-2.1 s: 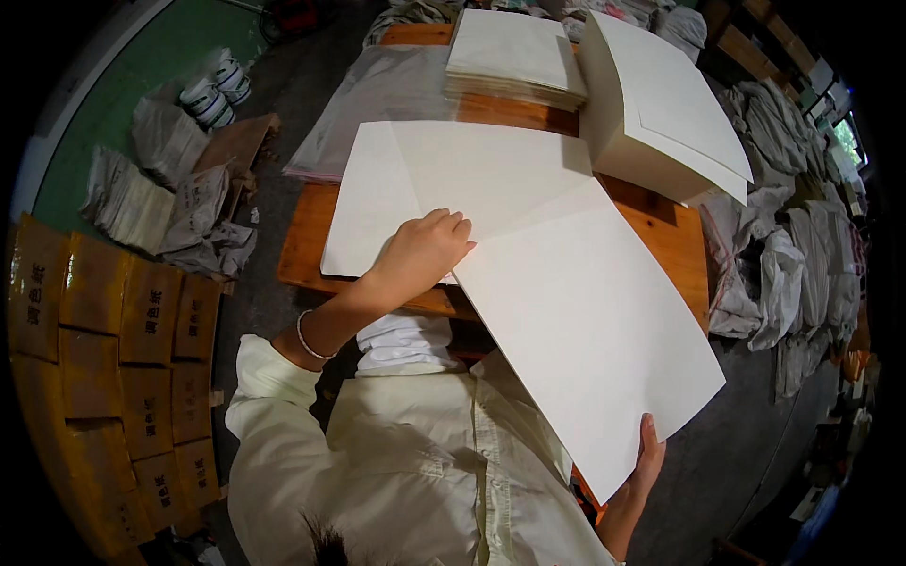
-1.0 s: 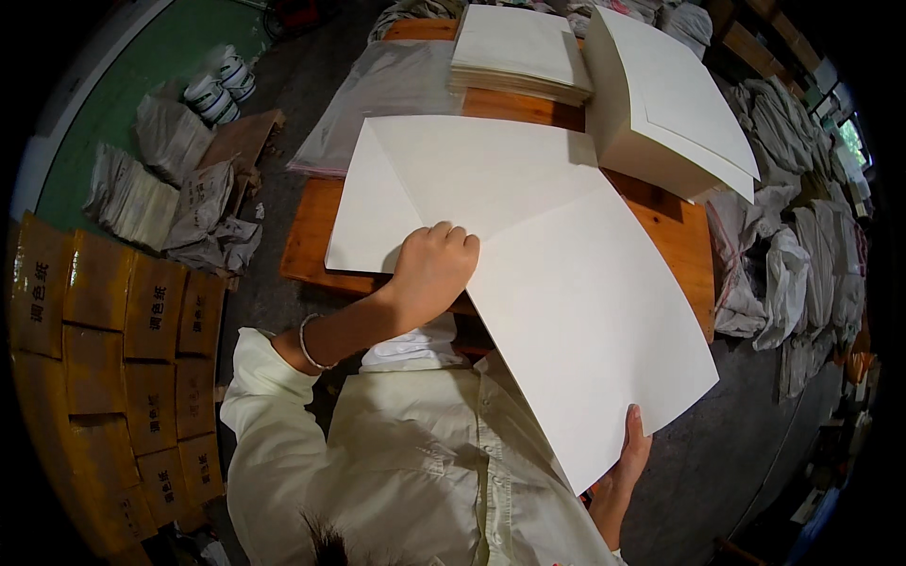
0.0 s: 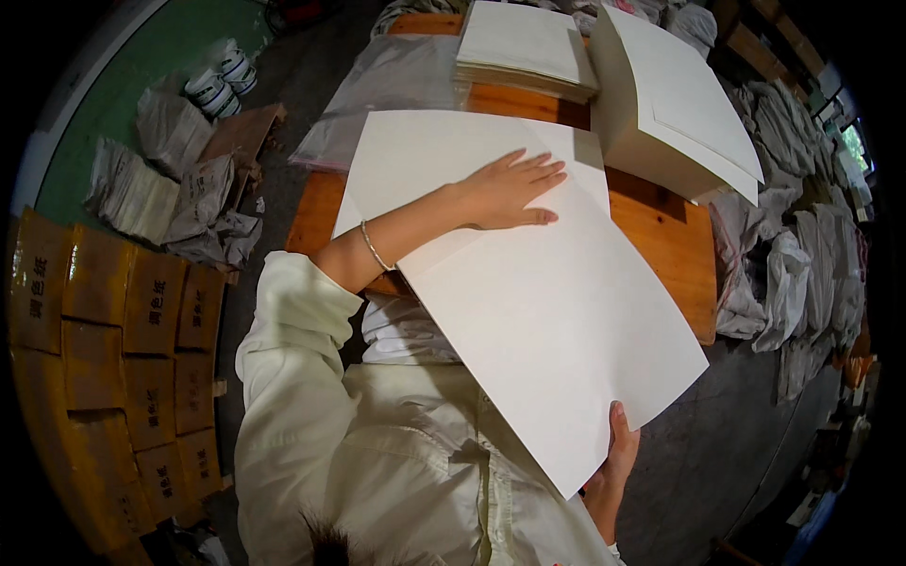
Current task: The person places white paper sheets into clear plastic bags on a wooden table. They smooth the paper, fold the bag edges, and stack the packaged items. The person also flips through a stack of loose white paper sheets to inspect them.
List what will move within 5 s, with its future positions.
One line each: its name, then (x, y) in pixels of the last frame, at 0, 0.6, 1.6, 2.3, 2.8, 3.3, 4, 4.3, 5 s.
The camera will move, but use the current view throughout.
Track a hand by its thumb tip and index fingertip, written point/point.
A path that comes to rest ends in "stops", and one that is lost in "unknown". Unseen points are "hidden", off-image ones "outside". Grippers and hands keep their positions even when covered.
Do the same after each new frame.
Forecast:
bundle of white paper sheets: (545, 301) (534, 288) (510, 268) (481, 232) (472, 214) (468, 217) (490, 205) (487, 193) (489, 181)
clear plastic bag: (474, 184) hidden hidden (469, 208) (472, 214) (468, 217) (490, 207) (487, 197) (489, 185)
right hand: (616, 405)/(614, 392) (603, 391)/(603, 380) (581, 388)/(575, 376) (549, 351)/(542, 341) (531, 326)/(524, 327) (519, 337)/(509, 344) (505, 327)/(494, 330) (506, 305)/(499, 309) (466, 352)/(450, 339)

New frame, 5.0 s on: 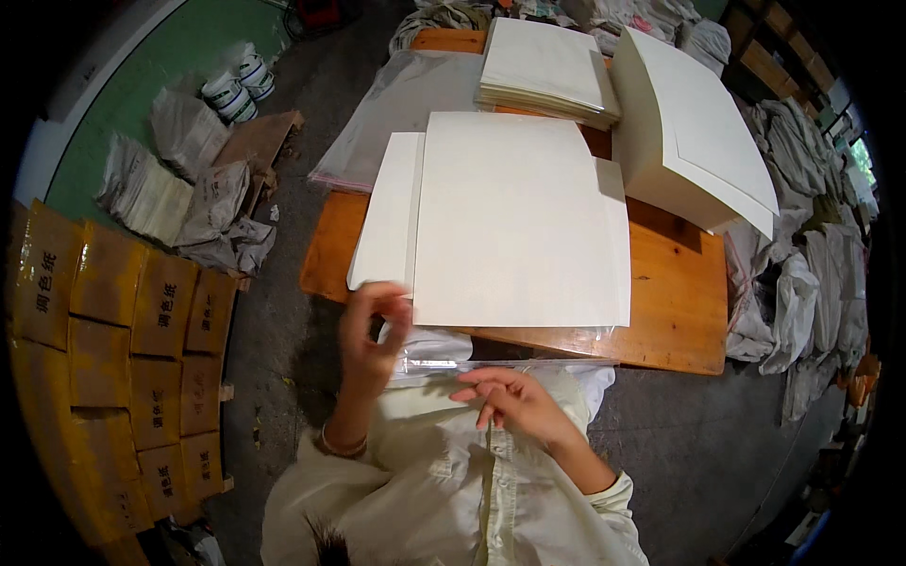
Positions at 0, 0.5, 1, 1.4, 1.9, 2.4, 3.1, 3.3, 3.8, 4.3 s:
left hand: (418, 322)/(413, 302) (411, 344)/(426, 352) (396, 346)/(424, 351) (403, 347)/(425, 352) (398, 335)/(420, 344) (402, 354)/(422, 364) (410, 353)/(430, 365) (414, 356)/(421, 360) (407, 358)/(421, 368) (406, 356)/(424, 364)
right hand: (485, 382)/(469, 368) (432, 363)/(430, 341) (418, 365)/(421, 355) (422, 363)/(426, 356) (421, 370)/(422, 361) (417, 365)/(422, 356) (431, 371)/(430, 357) (429, 365)/(431, 352) (426, 367)/(433, 360) (425, 370)/(432, 360)

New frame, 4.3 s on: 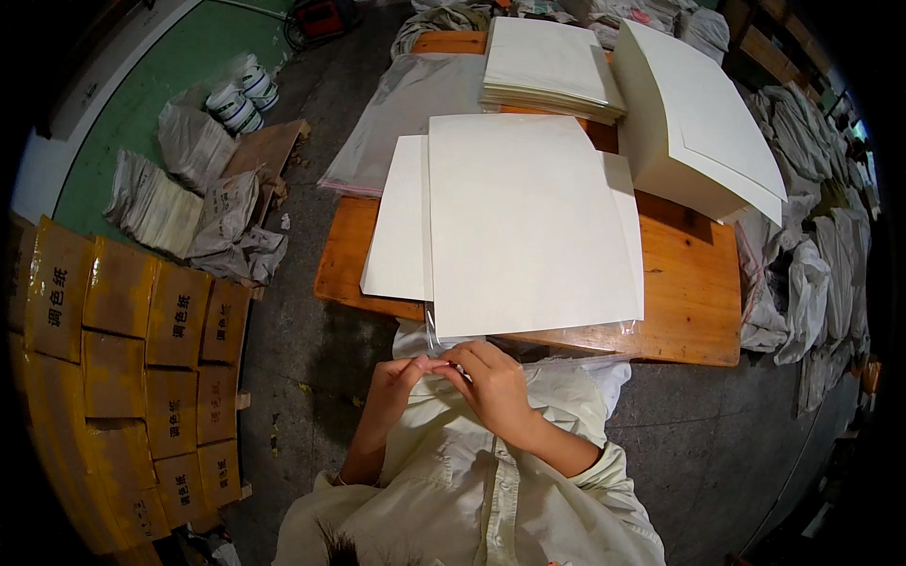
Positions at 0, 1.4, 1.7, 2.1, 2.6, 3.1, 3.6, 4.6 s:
bundle of white paper sheets: (527, 218) (527, 218) (527, 218) (517, 216) (520, 217) (521, 217) (519, 216) (515, 193)
clear plastic bag: (527, 222) (527, 222) (527, 222) (517, 221) (520, 221) (521, 221) (519, 220) (515, 197)
thin adhesive backing strip: hidden hidden (515, 366) (646, 384) hidden hidden hidden hidden
left hand: (422, 358)/(440, 366) (437, 355)/(438, 365) (433, 349)/(438, 358) (416, 350)/(424, 361) (403, 338)/(394, 310) (428, 323)/(430, 321) (429, 321)/(423, 315) (398, 253)/(403, 248)
right hand: (441, 371)/(448, 362) (444, 379)/(448, 370) (453, 388)/(456, 379) (677, 392)/(677, 397) (717, 438)/(732, 437) (632, 324)/(640, 306) (626, 327)/(629, 322) (638, 284)/(631, 285)

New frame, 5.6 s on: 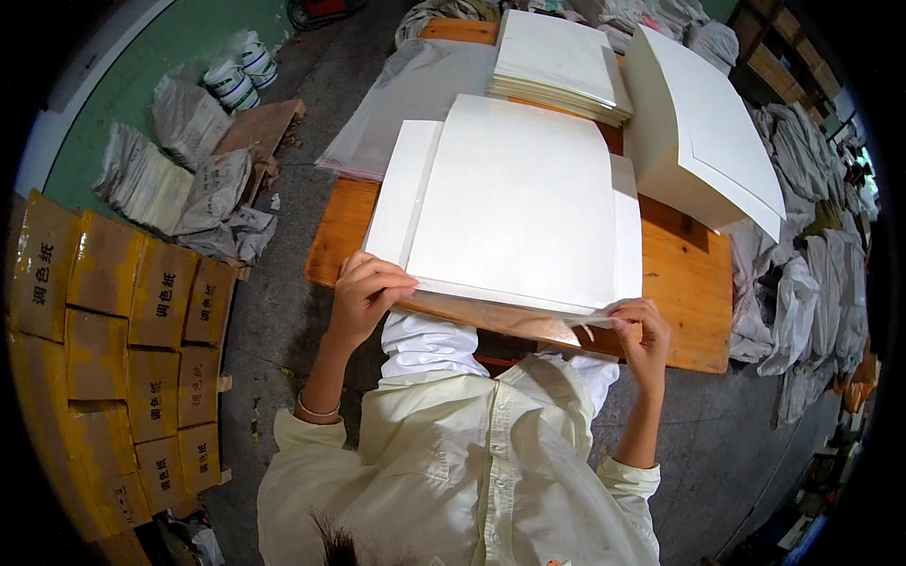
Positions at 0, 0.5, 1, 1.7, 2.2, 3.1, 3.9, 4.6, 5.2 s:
bundle of white paper sheets: (518, 198) (522, 205) (525, 206) (531, 211) (541, 216) (542, 233) (547, 240) (569, 25) (568, 56)
clear plastic bag: (518, 202) (522, 207) (525, 209) (531, 214) (540, 218) (542, 233) (547, 240) (569, 25) (568, 56)
left hand: (408, 286)/(410, 283) (411, 286)/(412, 283) (415, 301)/(410, 297) (420, 292)/(406, 299) (438, 298)/(438, 291) (433, 348)/(425, 311) (488, 350)/(499, 339) (541, 26)/(550, 35) (536, 82)/(549, 90)
right hand: (614, 321)/(615, 318) (625, 323)/(628, 322) (625, 334)/(625, 335) (620, 322)/(626, 326) (634, 325)/(638, 316) (615, 362)/(613, 329) (579, 392)/(584, 373) (605, 406)/(604, 378) (610, 388)/(602, 375)

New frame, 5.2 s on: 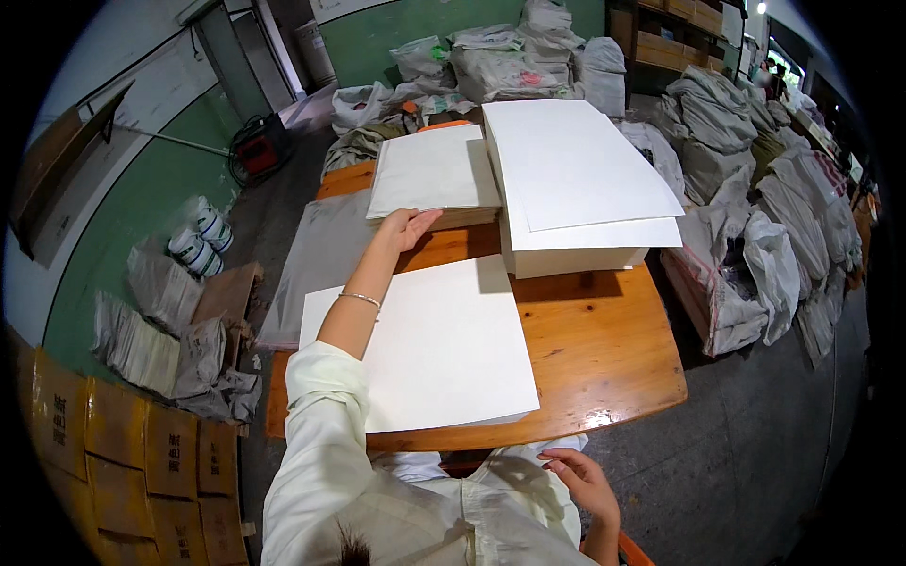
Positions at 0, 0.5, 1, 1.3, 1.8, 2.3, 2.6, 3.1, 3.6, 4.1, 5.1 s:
left hand: (413, 209)/(428, 210) (414, 211)/(429, 210) (400, 319)/(384, 317) (356, 551)/(335, 553) outside outside (431, 448)/(418, 401) (431, 410)/(431, 381) (439, 423)/(440, 394) (425, 403)/(426, 386) (434, 425)/(428, 382)
right hand: (553, 464)/(544, 455) (552, 461)/(545, 448) (490, 354)/(483, 329) (457, 354)/(452, 327) (469, 343)/(463, 322) (469, 344)/(464, 324) (486, 411)/(477, 371) (511, 394)/(512, 343) (531, 392)/(540, 358) (556, 357)/(560, 330) (521, 380)/(540, 332)

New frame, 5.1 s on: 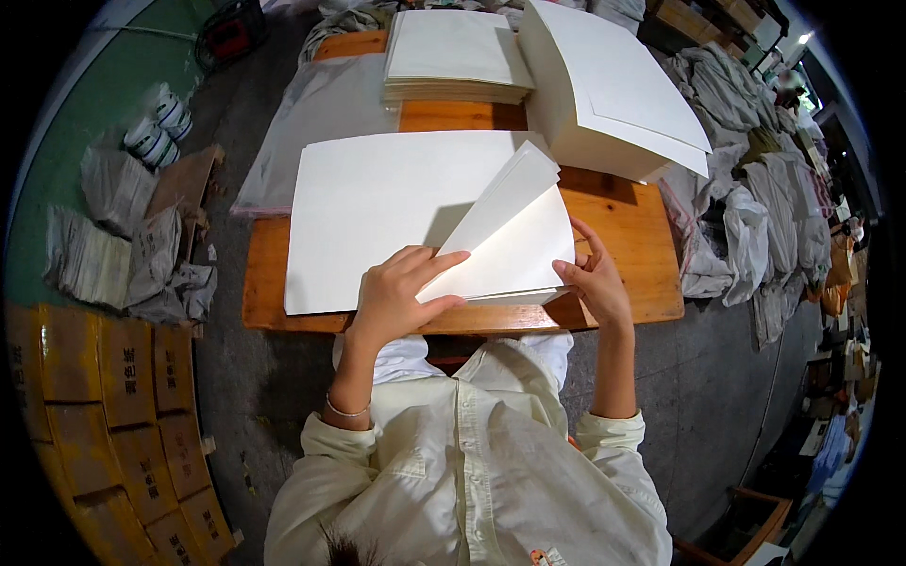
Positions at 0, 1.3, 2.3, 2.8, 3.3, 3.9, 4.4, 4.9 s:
left hand: (460, 303)/(462, 251) (444, 276)/(452, 241) (457, 297)/(470, 252) (446, 278)/(460, 242) (449, 282)/(465, 246) (458, 307)/(473, 258) (444, 275)/(467, 253) (447, 281)/(467, 249)
right hand: (554, 263)/(569, 220) (553, 277)/(569, 220) (547, 274)/(567, 219) (551, 281)/(570, 219) (552, 279)/(568, 219) (546, 272)/(568, 219) (552, 279)/(568, 218) (554, 274)/(570, 220)

